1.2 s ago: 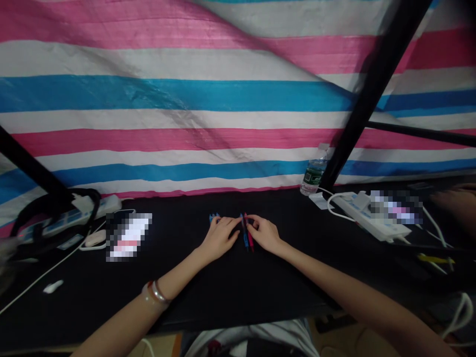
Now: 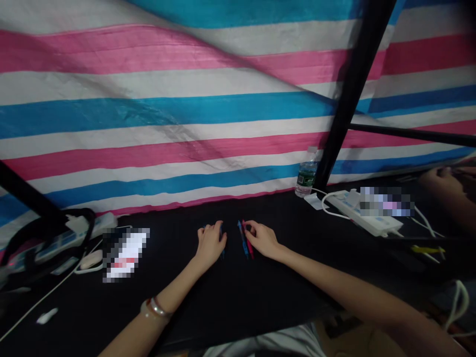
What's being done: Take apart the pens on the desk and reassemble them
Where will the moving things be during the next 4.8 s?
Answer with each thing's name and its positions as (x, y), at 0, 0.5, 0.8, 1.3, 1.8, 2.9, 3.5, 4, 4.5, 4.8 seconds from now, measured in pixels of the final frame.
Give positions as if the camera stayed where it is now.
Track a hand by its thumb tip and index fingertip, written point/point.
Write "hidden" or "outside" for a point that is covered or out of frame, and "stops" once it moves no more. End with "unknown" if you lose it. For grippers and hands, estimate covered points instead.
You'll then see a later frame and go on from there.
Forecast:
blue retractable pen: (222, 239) (229, 223) (229, 228) (235, 235) (235, 233) (234, 225) (234, 226) stops
left hand: (224, 232)/(224, 223) (229, 230)/(231, 215) (233, 235)/(233, 218) (237, 239)/(240, 233) (238, 235)/(236, 235) (230, 229)/(229, 229) (232, 231)/(229, 235) stops
right hand: (247, 231)/(244, 225) (249, 228)/(245, 223) (251, 225)/(244, 220) (251, 218)/(247, 225) (252, 216)/(258, 235) (249, 226)/(241, 220) (251, 228)/(240, 222) (249, 230)/(238, 223) (246, 231)/(237, 225) (247, 229)/(239, 228)

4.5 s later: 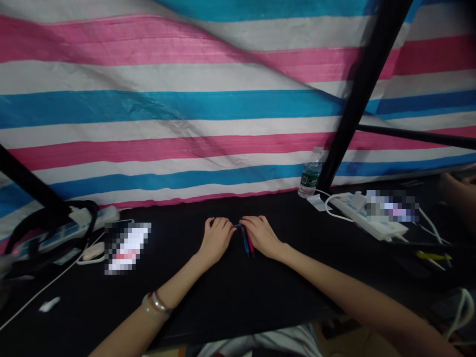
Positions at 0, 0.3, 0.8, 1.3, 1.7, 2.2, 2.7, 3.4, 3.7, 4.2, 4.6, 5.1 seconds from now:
blue retractable pen: (237, 226) (238, 228) (237, 227) (236, 223) (218, 216) (215, 217) (216, 218) (220, 217) (223, 220) (224, 219) (229, 219) (232, 221)
left hand: (234, 229)/(234, 229) (234, 230)/(233, 232) (233, 232)/(237, 229) (230, 226)/(232, 224) (221, 216)/(221, 214) (217, 214)/(219, 215) (220, 215)/(221, 217) (224, 218)/(223, 218) (227, 222)/(226, 219) (227, 220)/(228, 220) (229, 223)/(229, 221) (230, 225)/(231, 221)
right hand: (248, 230)/(238, 224) (249, 228)/(241, 227) (248, 229)/(239, 226) (256, 222)/(246, 220) (254, 217)/(254, 210) (256, 214)/(259, 212) (258, 214)/(260, 211) (257, 213)/(259, 210) (256, 213)/(258, 210) (253, 220)/(252, 212) (249, 227)/(243, 219) (254, 224)/(245, 218)

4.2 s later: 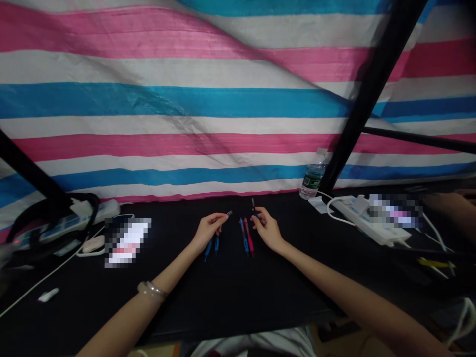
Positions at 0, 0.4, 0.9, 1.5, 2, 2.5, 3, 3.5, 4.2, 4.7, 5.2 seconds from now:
blue retractable pen: (225, 216) (229, 217) (233, 218) (235, 226) (236, 224) (235, 223) (238, 223) (237, 224) (236, 224) (236, 225) (231, 223)
left hand: (227, 218)/(228, 217) (230, 220)/(230, 218) (231, 222)/(231, 219) (235, 230)/(235, 225) (234, 228)/(235, 224) (232, 226)/(233, 222) (234, 228)/(235, 224) (233, 227)/(234, 224) (232, 226)/(232, 225) (237, 228)/(234, 228) (232, 222)/(230, 222)
right hand: (253, 218)/(253, 210) (249, 225)/(243, 217) (254, 222)/(245, 216) (253, 224)/(243, 219) (248, 226)/(242, 223) (253, 219)/(250, 221) (256, 215)/(257, 226) unknown

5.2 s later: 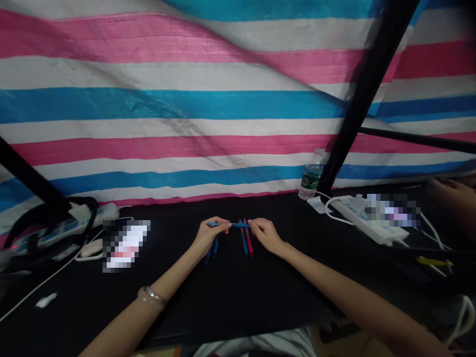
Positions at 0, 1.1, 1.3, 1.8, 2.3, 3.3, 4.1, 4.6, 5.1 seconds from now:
blue retractable pen: (230, 225) (218, 231) (220, 233) (218, 230) (216, 231) (224, 229) (238, 233) (237, 236) (239, 239)
left hand: (230, 224)/(229, 224) (218, 214)/(215, 208) (219, 214)/(216, 209) (217, 214)/(211, 206) (214, 213)/(209, 209) (223, 217)/(215, 205) (233, 236)/(241, 230) (234, 240)/(241, 238) (236, 242)/(244, 239)
right hand: (249, 222)/(256, 236) (251, 221)/(254, 235) (250, 221)/(254, 235) (250, 221)/(253, 235) (250, 221)/(254, 235) (234, 248)/(241, 248) (238, 246)/(245, 249) (234, 252)/(244, 249) (247, 228)/(246, 222)

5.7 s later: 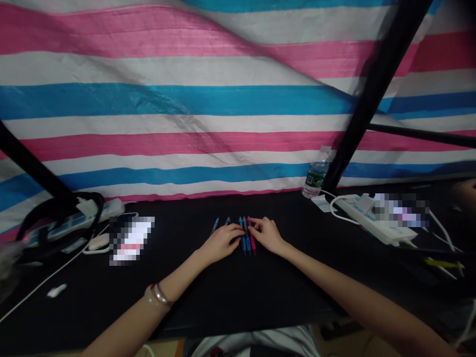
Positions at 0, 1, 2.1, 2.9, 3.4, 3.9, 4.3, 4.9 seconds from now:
blue retractable pen: (227, 222) (226, 225) (231, 227) (239, 221) stops
left hand: (239, 239)/(249, 235) (230, 226)/(230, 219) (235, 228)/(236, 225) (238, 224)/(239, 219) (238, 225)/(237, 228) (235, 224)/(233, 228) (234, 225)/(237, 218) (235, 226)/(238, 222)
right hand: (250, 227)/(247, 220) (251, 223)/(248, 216) (252, 221)/(248, 215) (257, 212)/(260, 219) (259, 210)/(264, 226) (255, 214)/(260, 227) (253, 218)/(253, 221) (251, 221)/(246, 219)

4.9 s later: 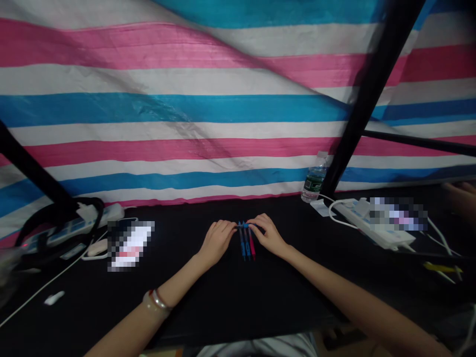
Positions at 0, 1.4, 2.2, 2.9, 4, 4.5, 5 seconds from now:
left hand: (235, 231)/(238, 227) (237, 231)/(235, 236) (237, 233)/(238, 232) (238, 234)/(241, 226) (234, 232)/(240, 228) stops
right hand: (251, 226)/(245, 224) (251, 230)/(244, 229) (253, 229)/(246, 228) (256, 229)/(250, 229) (258, 228)/(252, 227) (261, 226)/(252, 224) (263, 225)/(253, 221)

